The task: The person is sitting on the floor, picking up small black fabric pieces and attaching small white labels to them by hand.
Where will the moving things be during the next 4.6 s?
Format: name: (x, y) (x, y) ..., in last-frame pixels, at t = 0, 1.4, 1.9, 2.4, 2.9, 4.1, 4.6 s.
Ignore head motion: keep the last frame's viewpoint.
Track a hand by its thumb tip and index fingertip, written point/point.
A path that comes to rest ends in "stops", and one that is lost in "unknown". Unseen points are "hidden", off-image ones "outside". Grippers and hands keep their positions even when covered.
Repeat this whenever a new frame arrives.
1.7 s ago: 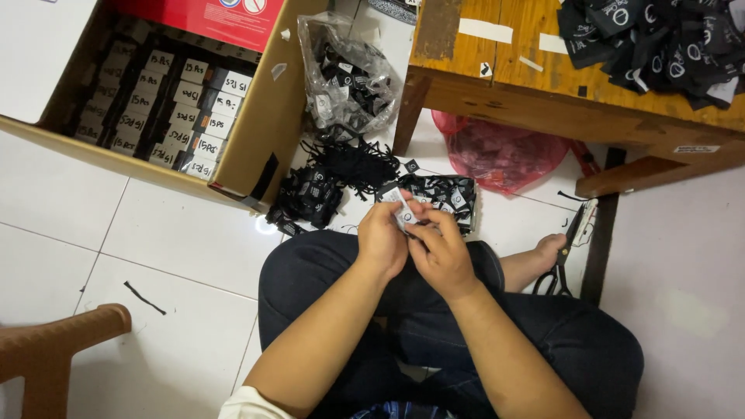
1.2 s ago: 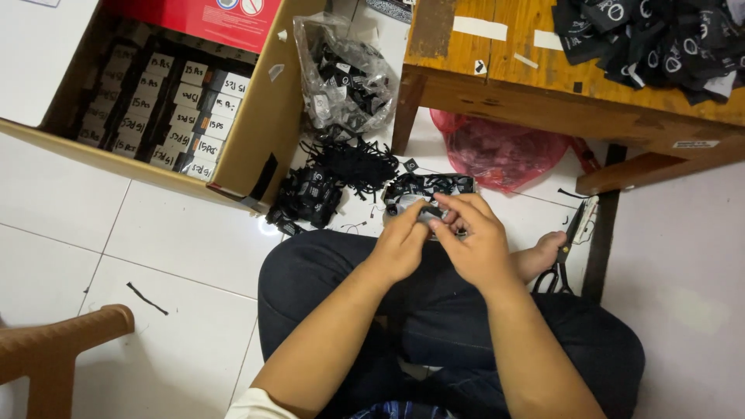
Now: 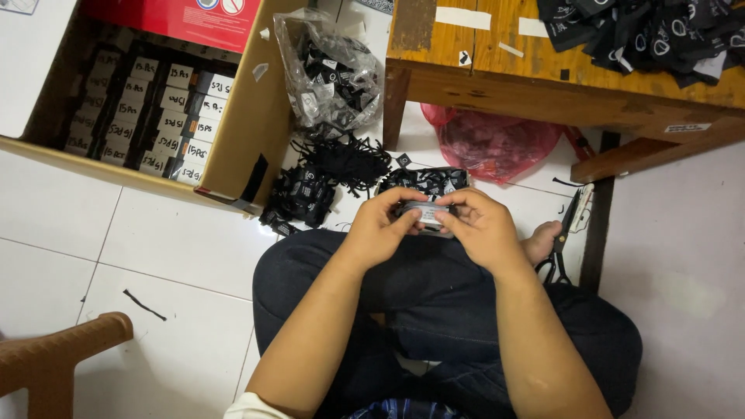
stack of black-and-white fabric labels: (426, 214) (427, 212) (418, 204) (415, 208) (415, 222) (419, 231) (422, 226)
left hand: (417, 213)/(425, 197) (423, 231)/(421, 199) (423, 215)/(416, 184) (415, 200)/(429, 189) (411, 198)/(429, 200) (421, 206)/(435, 217) (429, 212)/(439, 223)
right hand: (439, 217)/(439, 203) (424, 227)/(435, 221) (415, 231)/(423, 222) (414, 218)/(421, 208) (426, 211)/(433, 178) (432, 216)/(422, 190) (433, 219)/(427, 198)

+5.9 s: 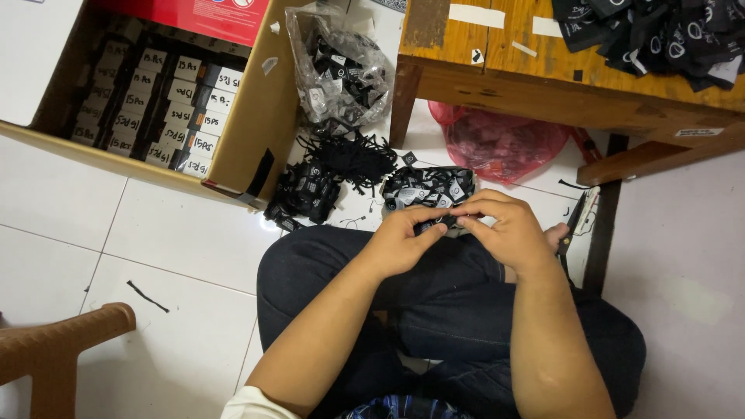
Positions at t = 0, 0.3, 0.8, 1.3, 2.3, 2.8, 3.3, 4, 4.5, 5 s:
stack of black-and-white fabric labels: (440, 221) (441, 221) (442, 219) (438, 208) (428, 206) (432, 214) (433, 210) (430, 209) (436, 225) (435, 221)
left hand: (443, 229)/(450, 213) (442, 227)/(448, 211) (445, 223)/(448, 213) (428, 209)/(439, 194) (423, 211)/(419, 194) (429, 215)/(431, 203) (434, 223)/(431, 192) (425, 213)/(426, 190) (428, 228)/(435, 215) (423, 219)/(431, 207)
right hand: (459, 220)/(456, 213) (455, 224)/(453, 211) (451, 226)/(449, 217) (459, 209)/(460, 201) (437, 220)/(453, 174) (438, 223)/(444, 216) (440, 223)/(447, 216) (440, 225)/(444, 218) (448, 234)/(449, 226) (441, 236)/(441, 208)

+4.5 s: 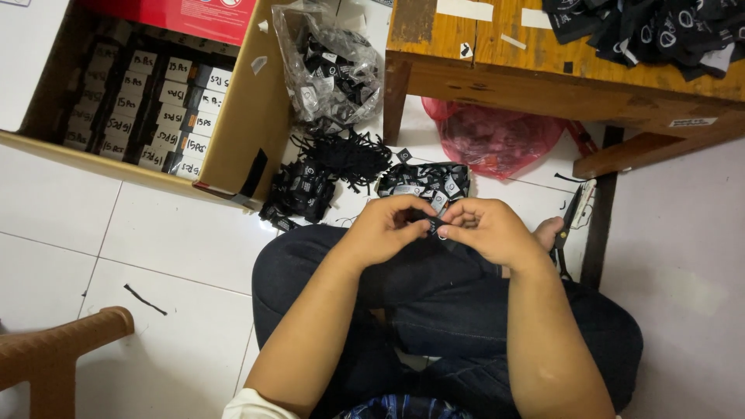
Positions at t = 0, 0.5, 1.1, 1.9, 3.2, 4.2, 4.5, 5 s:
left hand: (422, 227)/(430, 213) (417, 218)/(426, 206) (413, 212)/(421, 200) (414, 210)/(424, 199) (421, 217)/(422, 197) (415, 230)/(420, 220) (411, 225)/(417, 217) (405, 220)/(411, 212)
right hand: (443, 232)/(444, 224) (436, 235)/(435, 206) (443, 216)/(441, 199) (441, 215)/(440, 199) (439, 218)/(436, 205) (434, 234)/(431, 222) (431, 229)/(429, 220) (429, 220)/(428, 210)

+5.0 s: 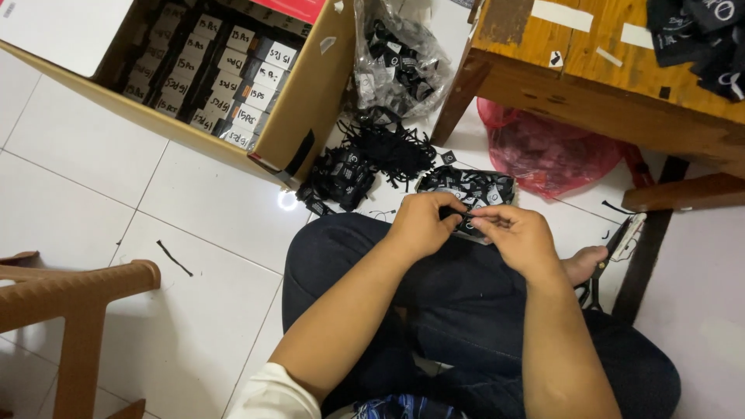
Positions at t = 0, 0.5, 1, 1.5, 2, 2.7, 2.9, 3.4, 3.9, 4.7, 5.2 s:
stack of black-and-white fabric labels: (466, 222) (466, 218) (496, 195) (497, 192) (502, 190) (480, 202) (481, 204) (477, 207) (475, 223) stops
short black string: hidden hidden hidden hidden (415, 154) (458, 197) (459, 200) (472, 210) (481, 216) (495, 200) (495, 201)
left hand: (454, 220)/(462, 213) (460, 219)/(466, 212) (388, 147)/(394, 145) (388, 149)/(387, 150) (418, 152)/(423, 146) (471, 216)/(483, 178) (470, 218)/(480, 180) (482, 220)/(490, 185) (473, 216)/(483, 216) (476, 219)/(488, 187) (473, 219)/(474, 185)
right hand: (475, 224)/(476, 213) (470, 224)/(473, 212) (497, 200)/(503, 193) (502, 192)/(507, 188) (506, 192)/(510, 188) (488, 210)/(491, 203) (487, 209)/(492, 202) (485, 213)/(488, 204) (480, 224)/(488, 214) (483, 216)/(494, 193) (477, 214)/(488, 191)

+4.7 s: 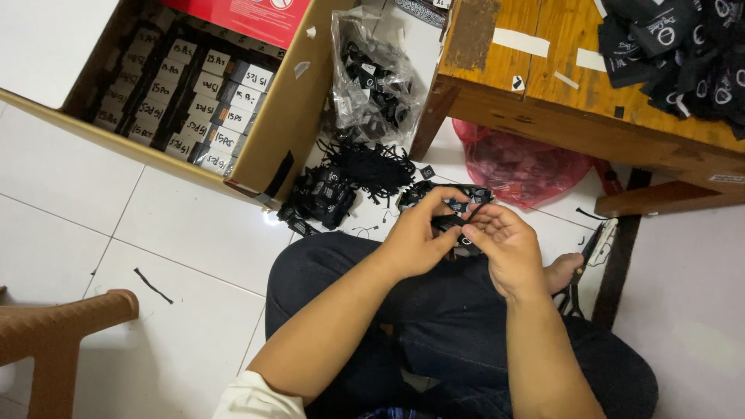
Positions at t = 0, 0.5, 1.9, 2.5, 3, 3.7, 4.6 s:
stack of black-and-white fabric labels: (459, 234) (455, 232) (459, 253) (452, 259) (452, 230) (458, 226) (452, 219)
short black string: (473, 213) (474, 213) (476, 234) (470, 240) (471, 212) (478, 206) (476, 205)
single black fabric label: hidden hidden (452, 210) (434, 228) (329, 186) (344, 192) (344, 192)
left hand: (455, 232)/(465, 201) (452, 232)/(452, 199) (444, 236)/(435, 210) (432, 237)/(434, 210) (319, 200)/(325, 188) (422, 345)/(444, 338) (448, 243)/(432, 222)
right hand: (463, 229)/(473, 206) (457, 226)/(467, 203) (458, 253)/(460, 230) (455, 261)/(455, 218) (457, 230)/(464, 197) (461, 223)/(470, 191) (461, 214)/(469, 200)

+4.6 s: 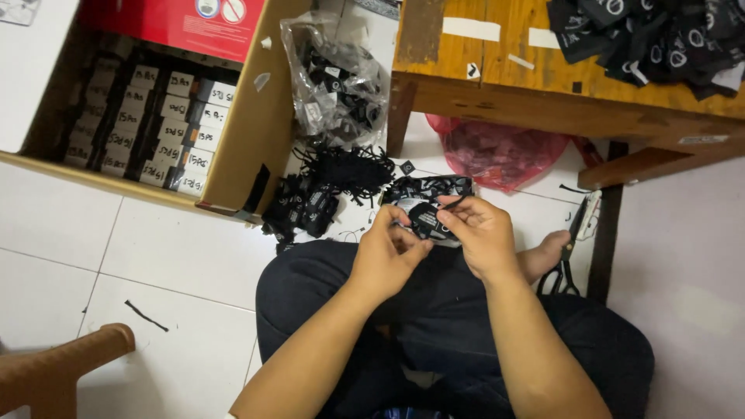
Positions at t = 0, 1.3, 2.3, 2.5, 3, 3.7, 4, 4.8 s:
stack of black-and-white fabric labels: (428, 221) (426, 240) (421, 236) (422, 237) (425, 239) (415, 215) (405, 214) (407, 218)
short black string: (451, 204) (436, 226) (427, 227) (428, 230) (430, 235) (412, 233) (406, 236) (409, 238)
left hand: (426, 247)/(408, 227) (435, 241)/(428, 221) (421, 231)/(417, 214) (424, 235)/(423, 218) (426, 238)/(425, 226) (411, 219)/(404, 207) (403, 215)/(397, 210) (404, 219)/(403, 214)
right hand: (436, 215)/(442, 200) (432, 244)/(431, 227) (433, 236)/(432, 212) (436, 237)/(435, 219) (437, 239)/(437, 223) (417, 243)/(431, 208) (411, 247)/(410, 235) (424, 248)/(416, 238)

